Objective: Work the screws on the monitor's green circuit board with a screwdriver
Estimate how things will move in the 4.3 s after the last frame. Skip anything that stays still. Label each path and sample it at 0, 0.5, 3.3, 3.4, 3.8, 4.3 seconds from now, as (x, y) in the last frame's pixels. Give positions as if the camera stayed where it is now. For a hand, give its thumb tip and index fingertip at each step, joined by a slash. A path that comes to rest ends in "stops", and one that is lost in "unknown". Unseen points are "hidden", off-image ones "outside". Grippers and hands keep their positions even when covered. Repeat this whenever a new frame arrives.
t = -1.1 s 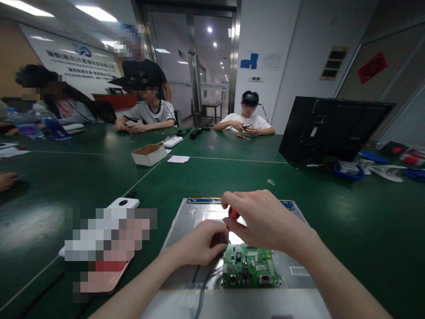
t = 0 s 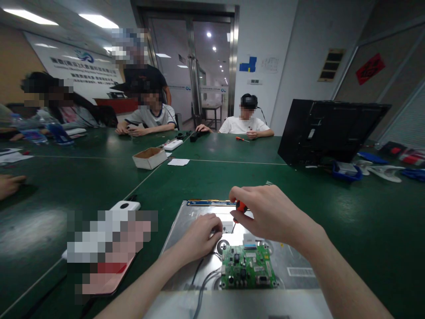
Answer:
red and black screwdriver: (240, 210) (243, 208) (237, 249) (236, 251) (232, 260) (230, 265)
left hand: (217, 234)/(220, 237) (201, 244)/(205, 250) unknown
right hand: (236, 213)/(235, 207) (238, 211)/(238, 207) (235, 256)/(232, 254) (234, 259)/(232, 256) (230, 269)/(229, 264) (226, 272)/(228, 271)

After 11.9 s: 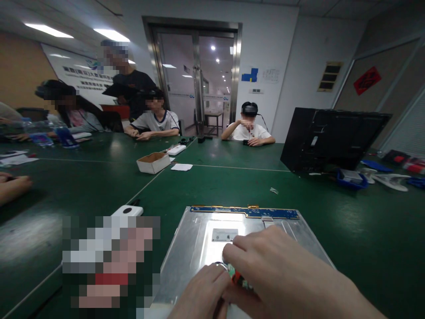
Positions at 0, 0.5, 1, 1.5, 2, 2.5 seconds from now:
red and black screwdriver: (238, 277) (236, 280) (241, 278) (235, 279) (234, 281) (234, 286)
right hand: (230, 287)/(236, 277) (228, 290)/(234, 280) (234, 283)/(233, 276) (236, 283)/(232, 277) (237, 284)/(231, 278) (236, 288)/(228, 283)

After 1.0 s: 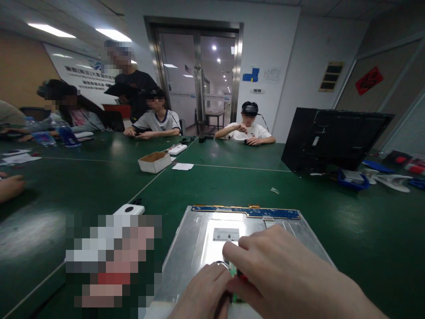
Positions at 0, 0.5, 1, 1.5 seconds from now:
red and black screwdriver: (242, 277) (236, 278) (235, 280) (235, 285)
right hand: (235, 282)/(235, 275) (237, 282)/(234, 276) (238, 284)/(232, 277) (237, 287)/(230, 282)

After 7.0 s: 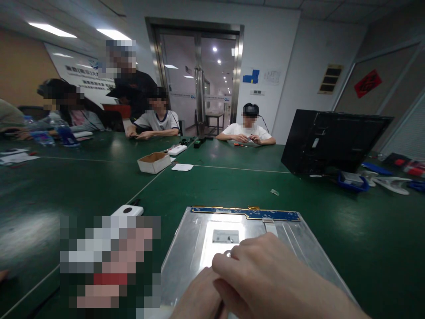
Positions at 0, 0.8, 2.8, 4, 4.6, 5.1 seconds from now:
right hand: (220, 284)/(226, 283) (240, 295)/(232, 281) (228, 293)/(229, 276) (227, 279)/(232, 274) (229, 284)/(230, 275) (230, 281)/(233, 275)

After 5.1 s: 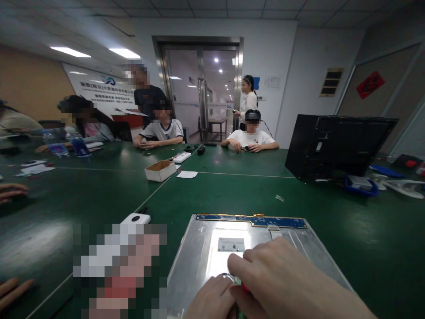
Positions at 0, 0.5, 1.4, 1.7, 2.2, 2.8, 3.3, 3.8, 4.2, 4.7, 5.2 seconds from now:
red and black screwdriver: (245, 288) (244, 290) (245, 298) (244, 291) (244, 292) (244, 288) (245, 294) stops
right hand: (237, 291)/(240, 284) (234, 298)/(239, 289) (239, 307)/(235, 289) (233, 301)/(241, 290) (235, 303)/(241, 291) (236, 300)/(242, 291) (238, 312)/(241, 289) (241, 307)/(238, 291) (244, 298)/(241, 289) (245, 294)/(238, 287) (247, 295)/(241, 290)

